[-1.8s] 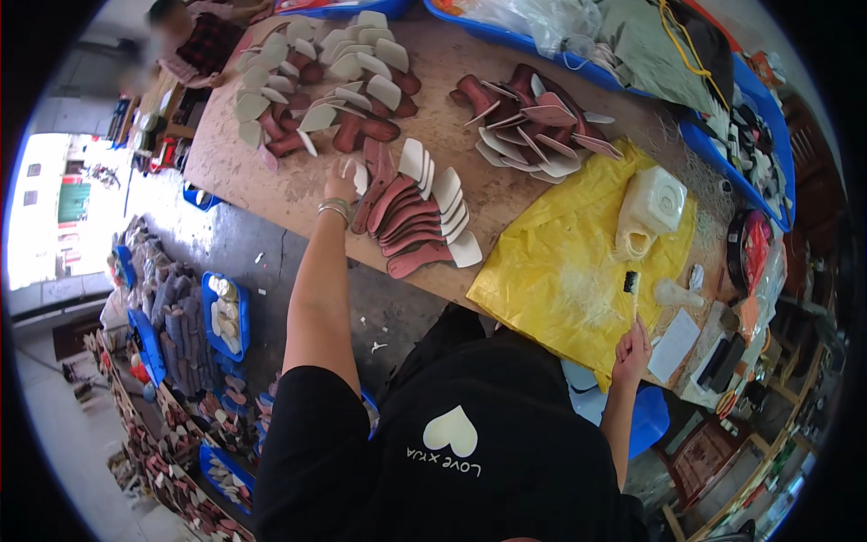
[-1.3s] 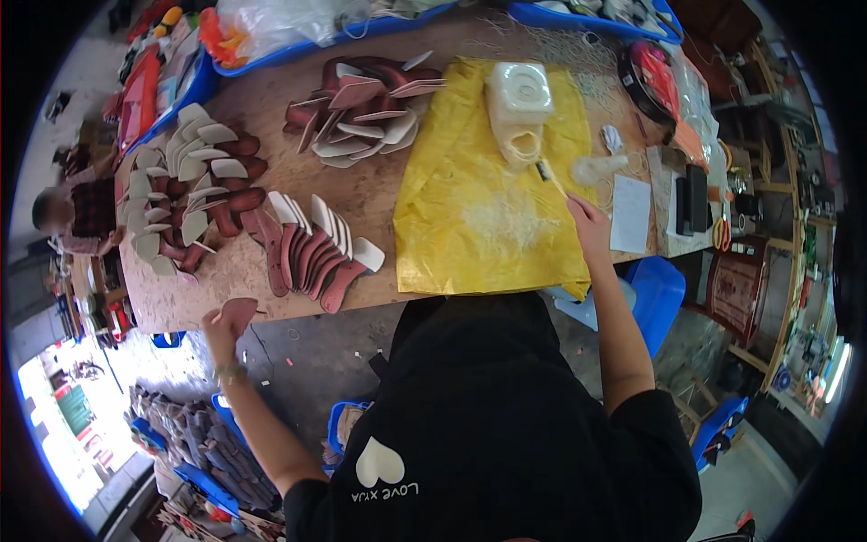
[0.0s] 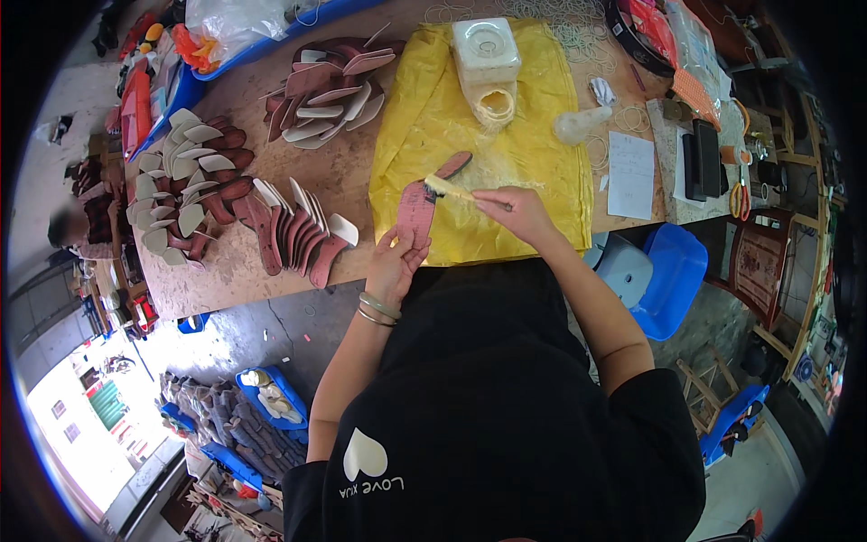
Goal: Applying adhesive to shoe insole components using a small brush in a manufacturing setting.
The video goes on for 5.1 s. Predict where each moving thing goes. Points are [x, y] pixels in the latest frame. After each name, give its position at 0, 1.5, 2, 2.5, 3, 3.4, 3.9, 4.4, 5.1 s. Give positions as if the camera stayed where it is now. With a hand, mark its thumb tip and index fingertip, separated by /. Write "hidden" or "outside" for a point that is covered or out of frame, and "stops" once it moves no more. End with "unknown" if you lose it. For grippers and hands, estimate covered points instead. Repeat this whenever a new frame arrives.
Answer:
small glue brush with black bristles: [455, 191] [475, 160] [519, 130] [505, 109] [499, 179] [470, 202] [482, 150] [435, 195] [492, 160]
left hand: [407, 233]/[406, 226] [397, 225]/[386, 208] [407, 230]/[395, 215] [399, 220]/[405, 221] [405, 211]/[413, 216] [402, 214]/[412, 217] [404, 217]/[411, 218] [407, 216]/[412, 218] [401, 215]/[408, 212]
right hand: [482, 207]/[479, 196] [490, 173]/[489, 171] [537, 150]/[537, 143] [520, 122]/[521, 121] [521, 199]/[520, 190] [494, 218]/[491, 209] [497, 158]/[496, 155] [454, 201]/[450, 195] [503, 175]/[503, 168]

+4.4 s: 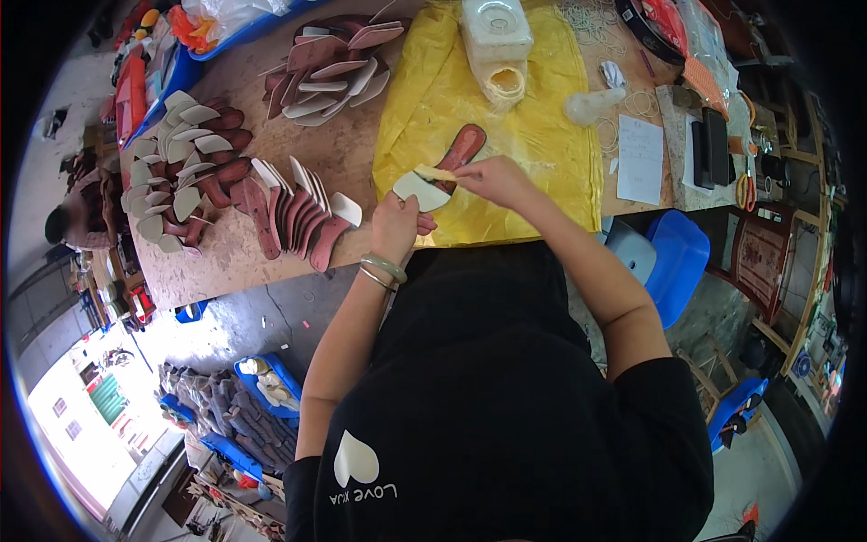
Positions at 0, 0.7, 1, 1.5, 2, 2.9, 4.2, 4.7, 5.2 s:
small glue brush with black bristles: [442, 175] [500, 140] [474, 185] [469, 189] [505, 145] [531, 157] [514, 87] [501, 163] [498, 157]
red insole with white toe: [444, 171] [444, 173] [444, 174] [438, 172] [253, 183] [267, 63] stops
red insole with white toe: [274, 196] [274, 196] [274, 196] [274, 196] [274, 196] [290, 172] [412, 179] [438, 183] [432, 189]
left hand: [413, 196]/[418, 198] [406, 195]/[413, 192] [411, 196]/[417, 195] [412, 197]/[418, 196] [257, 218]/[266, 204] [264, 152]/[261, 160] [385, 205]/[390, 198] [419, 209]/[428, 209] [410, 215]/[419, 216]
right hand: [461, 180]/[457, 175] [511, 155]/[510, 149] [496, 205]/[492, 193] [496, 204]/[489, 197] [532, 166]/[522, 158] [552, 178]/[547, 180] [525, 98]/[529, 94] [531, 177]/[528, 171] [512, 173]/[512, 167]

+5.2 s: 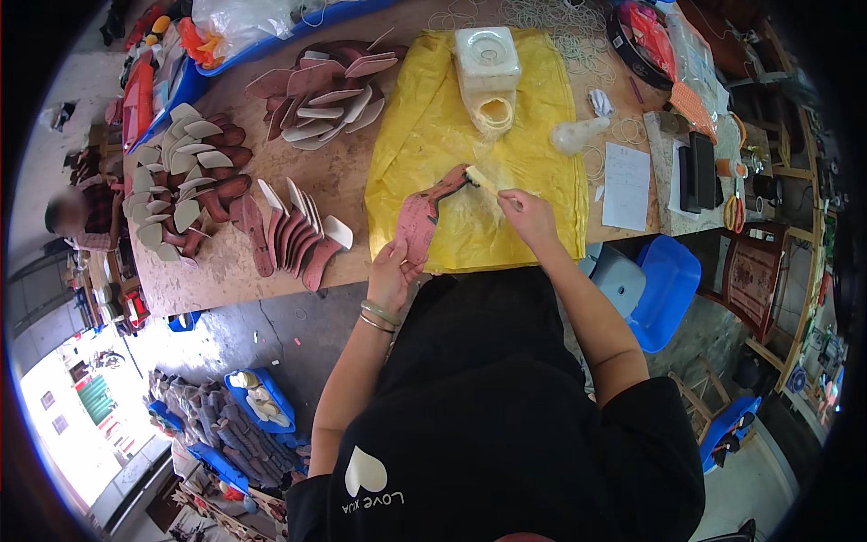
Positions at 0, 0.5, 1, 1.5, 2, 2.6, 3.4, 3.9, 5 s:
small glue brush with black bristles: [486, 186] [458, 184] [475, 167] [517, 131] [511, 126] [477, 207] [470, 169] [428, 204] [458, 233]
red insole with white toe: [423, 214] [423, 212] [425, 207] [424, 190] [439, 200] [440, 204] [436, 205] [439, 202] [429, 212]
left hand: [400, 239]/[408, 240] [399, 228]/[394, 224] [399, 230]/[396, 222] [410, 239]/[392, 229] [413, 226]/[418, 231] [411, 225]/[418, 228] [412, 227]/[414, 227] [414, 228]/[412, 228] [407, 231]/[414, 227]
right hand: [499, 201]/[500, 196] [481, 192]/[481, 188] [489, 182]/[489, 177] [532, 148]/[533, 144] [526, 145]/[529, 147] [495, 222]/[495, 214] [489, 177]/[489, 173] [450, 210]/[448, 210] [486, 244]/[483, 238]

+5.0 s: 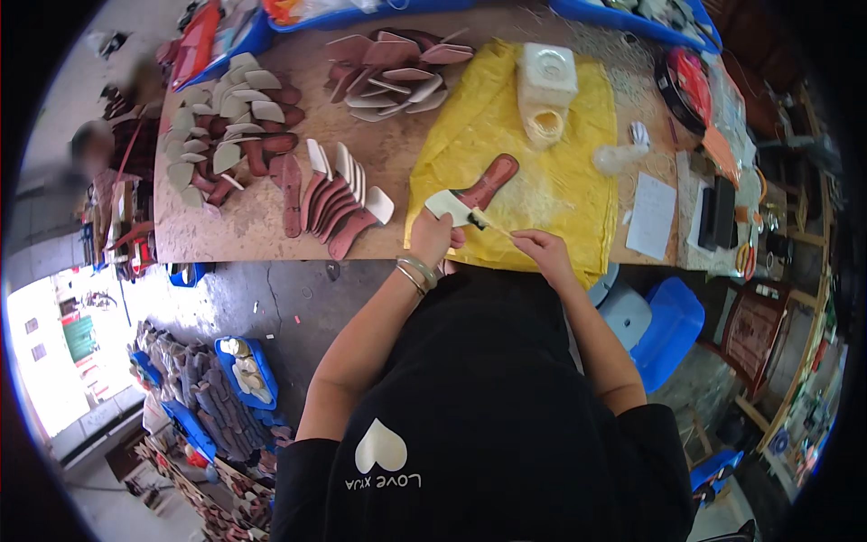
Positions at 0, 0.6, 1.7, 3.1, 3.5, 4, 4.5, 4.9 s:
small glue brush with black bristles: [492, 225] [524, 192] [532, 198] [550, 168] [563, 146] [554, 128] [551, 128] [519, 199]
red insole with white toe: [475, 194] [407, 119] [318, 106] [331, 103] stops
red insole with white toe: [290, 190] [290, 190] [290, 190] [404, 190] [444, 188] [454, 191] [475, 198] [467, 197]
left hand: [445, 214]/[451, 212] [392, 154]/[402, 151] [335, 118]/[345, 117] [392, 217]/[390, 209] [411, 211]/[411, 204] [430, 221]/[438, 223] [457, 227]/[459, 228] [438, 220]/[446, 228]
right hand: [517, 240]/[514, 234] [545, 213]/[539, 205] [553, 222]/[547, 214] [571, 192]/[566, 185] [580, 165]/[582, 161] [565, 142]/[567, 140] [564, 145]/[565, 141] [542, 217]/[542, 209]

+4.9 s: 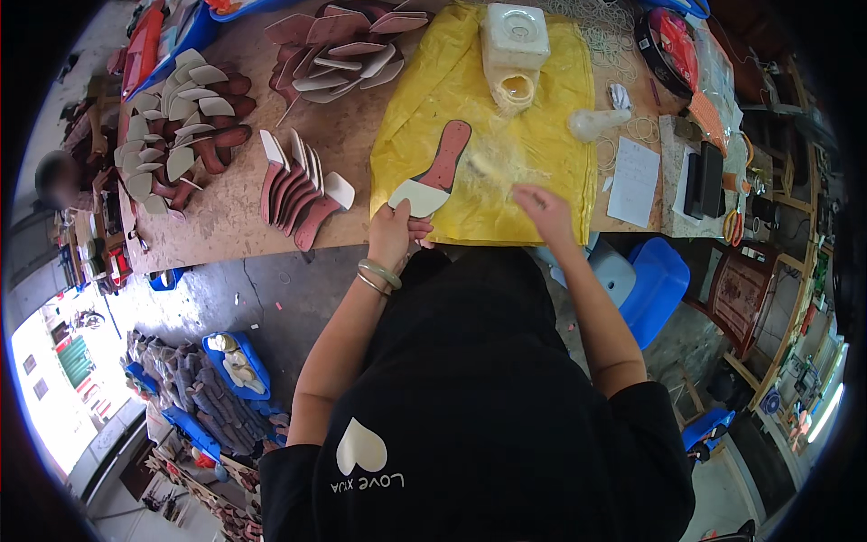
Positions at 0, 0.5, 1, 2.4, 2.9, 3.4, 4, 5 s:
small glue brush with black bristles: [493, 173] [481, 159] [470, 129] [451, 200] [540, 123] [497, 125] [494, 151] [523, 112]
red insole with white toe: [436, 175] [428, 171] [429, 168] [431, 174] [433, 159] [387, 169] [406, 170] [433, 173]
left hand: [406, 202]/[416, 209] [387, 192]/[395, 200] [396, 191]/[396, 201] [397, 220]/[399, 192] [385, 188]/[391, 179] [372, 214]/[372, 210] [384, 220]/[385, 214] [417, 208]/[416, 203]
right hand: [519, 192]/[518, 184] [502, 177]/[501, 169] [489, 140]/[490, 137] [471, 215]/[472, 206] [554, 148]/[555, 143] [508, 145]/[508, 142] [505, 160]/[505, 152] [536, 139]/[538, 132]

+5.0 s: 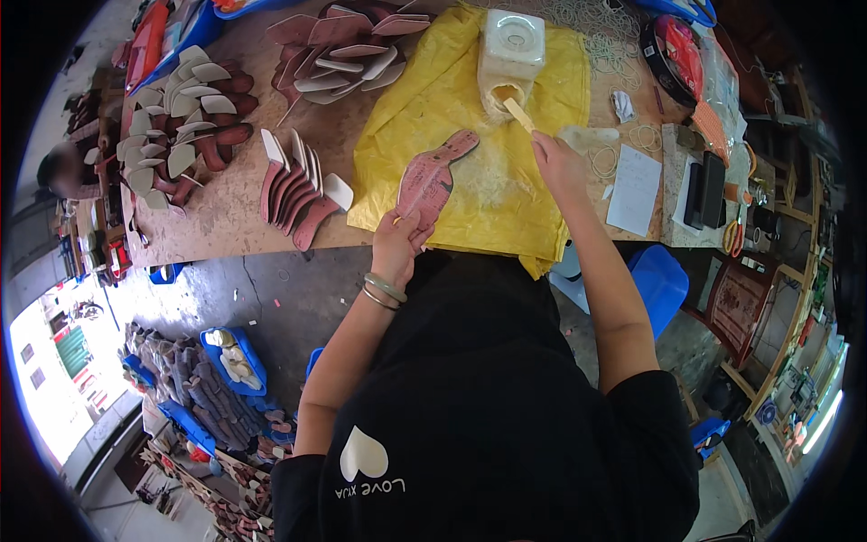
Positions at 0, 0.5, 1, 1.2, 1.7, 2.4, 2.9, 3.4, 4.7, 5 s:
small glue brush with black bristles: [522, 117] [472, 189] [489, 156] [485, 140] [426, 162] [486, 144] [485, 143] [489, 172] [492, 166] [506, 173]
red insole with white toe: [431, 178] [425, 181] [421, 177] [423, 176] [422, 183] [427, 178] [428, 181] [428, 181] [286, 88] [286, 88]
red insole with white toe: [274, 168] [274, 168] [274, 168] [274, 168] [274, 168] [274, 168] [274, 168] [274, 168] [285, 149] [287, 148]
left hand: [413, 213]/[413, 207] [409, 209]/[409, 206] [401, 212]/[400, 206] [400, 210]/[390, 193] [402, 209]/[390, 186] [385, 189]/[382, 188] [360, 265]/[341, 255] [419, 223]/[393, 188] [273, 143]/[259, 144] [286, 127]/[275, 127]
right hand: [535, 145]/[536, 137] [502, 207]/[499, 198] [499, 174]/[501, 169] [494, 155]/[497, 149] [453, 164]/[452, 158] [500, 158]/[502, 154] [500, 159]/[502, 155] [499, 198]/[503, 192] [518, 197]/[514, 187] [527, 199]/[524, 192]

